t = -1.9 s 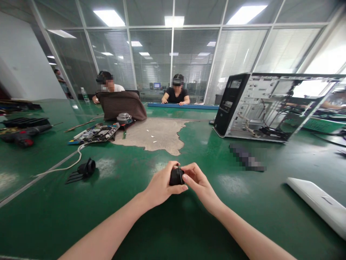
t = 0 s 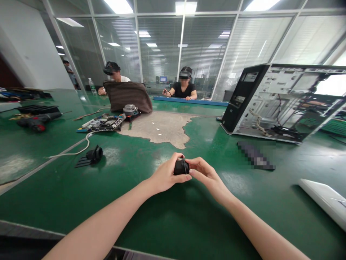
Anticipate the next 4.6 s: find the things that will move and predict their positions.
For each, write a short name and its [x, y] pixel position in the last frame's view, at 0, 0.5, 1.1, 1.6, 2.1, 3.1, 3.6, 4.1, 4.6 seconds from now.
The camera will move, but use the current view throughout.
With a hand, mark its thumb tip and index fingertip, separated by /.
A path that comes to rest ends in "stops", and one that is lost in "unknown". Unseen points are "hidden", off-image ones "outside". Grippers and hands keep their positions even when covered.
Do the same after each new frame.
left hand: [192, 177]/[186, 159] [191, 174]/[184, 158] [191, 178]/[184, 159] [192, 184]/[187, 160] [192, 183]/[187, 160] [193, 184]/[188, 160] [193, 185]/[188, 160] [189, 180]/[186, 157] [187, 178]/[185, 157]

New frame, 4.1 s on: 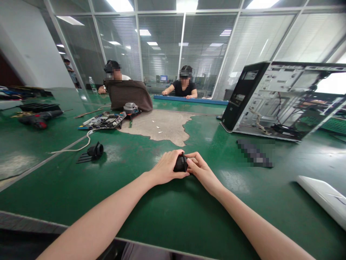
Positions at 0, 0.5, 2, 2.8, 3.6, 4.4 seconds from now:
black round plastic connector: [181, 163] [180, 162] [180, 167] [180, 168] [180, 172] [177, 179]
left hand: [188, 175]/[185, 153] [187, 173]/[184, 153] [184, 178]/[186, 158] [184, 179]/[184, 157] [182, 181]/[186, 161] [181, 189]/[184, 168]
right hand: [189, 160]/[186, 159] [186, 166]/[185, 158] [187, 168]/[186, 161] [187, 172]/[185, 163] [187, 172]/[186, 167] [184, 180]/[183, 171]

